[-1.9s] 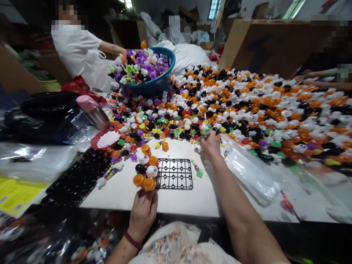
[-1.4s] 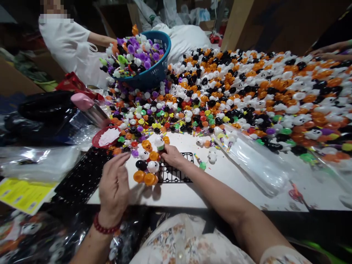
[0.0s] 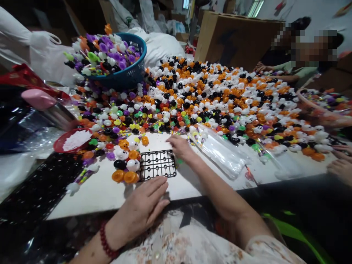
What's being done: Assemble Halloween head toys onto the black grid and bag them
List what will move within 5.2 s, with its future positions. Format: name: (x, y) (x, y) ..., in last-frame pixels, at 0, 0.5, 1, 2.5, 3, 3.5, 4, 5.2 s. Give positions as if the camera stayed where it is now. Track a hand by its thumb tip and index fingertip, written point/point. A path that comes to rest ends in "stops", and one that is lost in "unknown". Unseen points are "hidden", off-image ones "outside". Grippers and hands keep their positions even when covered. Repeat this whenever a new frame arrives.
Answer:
white ghost head toy: (183, 148) (180, 144) (145, 174) (141, 179) hidden hidden hidden hidden
white skull head toy: hidden hidden hidden hidden hidden (201, 134) (176, 137) hidden
left hand: (162, 199)/(169, 183) (153, 192)/(154, 179) (147, 194)/(147, 181) (129, 189)/(134, 170) (140, 181)/(144, 161) (140, 177)/(144, 162) (140, 177)/(145, 164) (143, 177)/(150, 164)
right hand: (171, 146)/(165, 144) (185, 148)/(182, 147) (147, 180)/(146, 178) (143, 165)/(146, 164) (137, 163)/(139, 173) (200, 137)/(204, 139) (176, 150)/(176, 151) (143, 176)/(140, 176)

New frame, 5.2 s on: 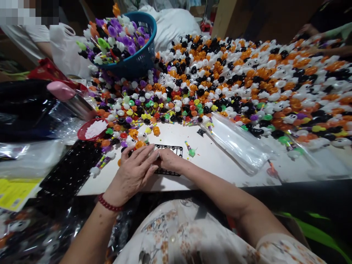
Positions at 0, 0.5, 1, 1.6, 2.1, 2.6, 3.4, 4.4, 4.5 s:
white head toy with yellow collar: hidden hidden (208, 116) (207, 120) (171, 135) (158, 141) hidden hidden hidden
left hand: (154, 165)/(161, 152) (155, 167)/(158, 154) (150, 163)/(158, 155) (159, 162)/(160, 150) (151, 159)/(155, 152) (150, 159)/(154, 151) (152, 156)/(155, 148) (153, 159)/(156, 150) (151, 160)/(155, 150)
right hand: (154, 163)/(152, 164) (158, 163)/(154, 165) (155, 166)/(154, 165) (209, 128)/(211, 128) (166, 147)/(166, 145) (165, 144)/(166, 146) (155, 145)/(150, 143) (171, 137)/(169, 140) (167, 140)/(167, 145)

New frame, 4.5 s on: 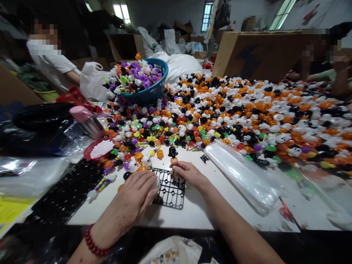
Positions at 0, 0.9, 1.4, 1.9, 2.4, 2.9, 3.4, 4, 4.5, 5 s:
black head toy with orange collar: (173, 153) (169, 163) (169, 161) (170, 164) (169, 164) (170, 164) (166, 165) (159, 172) hidden hidden
left hand: (155, 190)/(160, 179) (154, 191)/(159, 176) (147, 185)/(153, 172) (146, 173)/(152, 166) (149, 174)/(146, 172) (148, 171)/(146, 175) (155, 169)/(154, 176) (152, 173)/(151, 177) (161, 182)/(169, 169) unknown
right hand: (172, 167)/(171, 172) (166, 176)/(166, 174) (161, 176)/(162, 175) (162, 178)/(161, 176) (162, 179)/(161, 177) (163, 177)/(162, 176) (161, 178)/(161, 177) (164, 182)/(158, 178) (159, 182)/(155, 179) (164, 175)/(161, 170)

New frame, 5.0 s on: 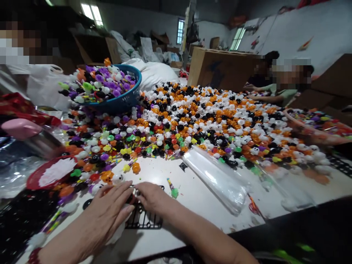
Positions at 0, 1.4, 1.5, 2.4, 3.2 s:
orange pumpkin toy with black collar: hidden hidden hidden (168, 197) (169, 215)
right hand: (140, 193)/(137, 187) (188, 154)/(184, 151) (186, 153)/(184, 148) (177, 201)/(172, 189) (173, 219)/(171, 223)

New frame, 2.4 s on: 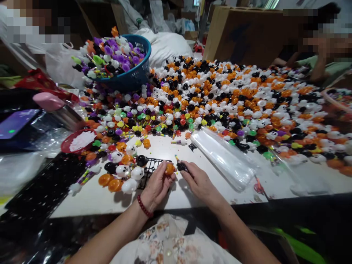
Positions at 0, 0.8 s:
orange pumpkin toy with black collar: (173, 168) (174, 182)
left hand: (167, 162)/(170, 165) (171, 168)/(172, 180)
right hand: (182, 172)/(178, 162) (178, 185)/(175, 188)

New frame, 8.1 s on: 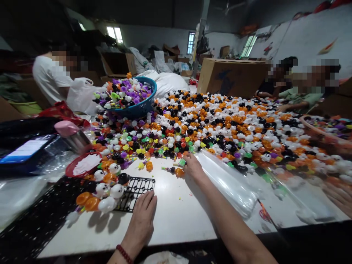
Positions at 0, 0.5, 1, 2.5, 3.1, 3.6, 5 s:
candy stick with green collar: (183, 162) (153, 155) (157, 186) (179, 213) (173, 223) (178, 211) (183, 199)
orange pumpkin head: hidden hidden (153, 182) (169, 210) (167, 214) (173, 209) (175, 199)
left hand: (145, 212)/(158, 198) (151, 208)/(156, 203) (148, 192)/(150, 184) (170, 208)/(169, 205) (175, 206)/(171, 213) (174, 197)/(169, 210) (182, 200)/(183, 199)
right hand: (186, 165)/(180, 160) (156, 159)/(152, 158) (154, 188)/(151, 177) (182, 219)/(178, 217) (175, 225)/(173, 230) (181, 215)/(182, 225) (187, 199)/(182, 196)

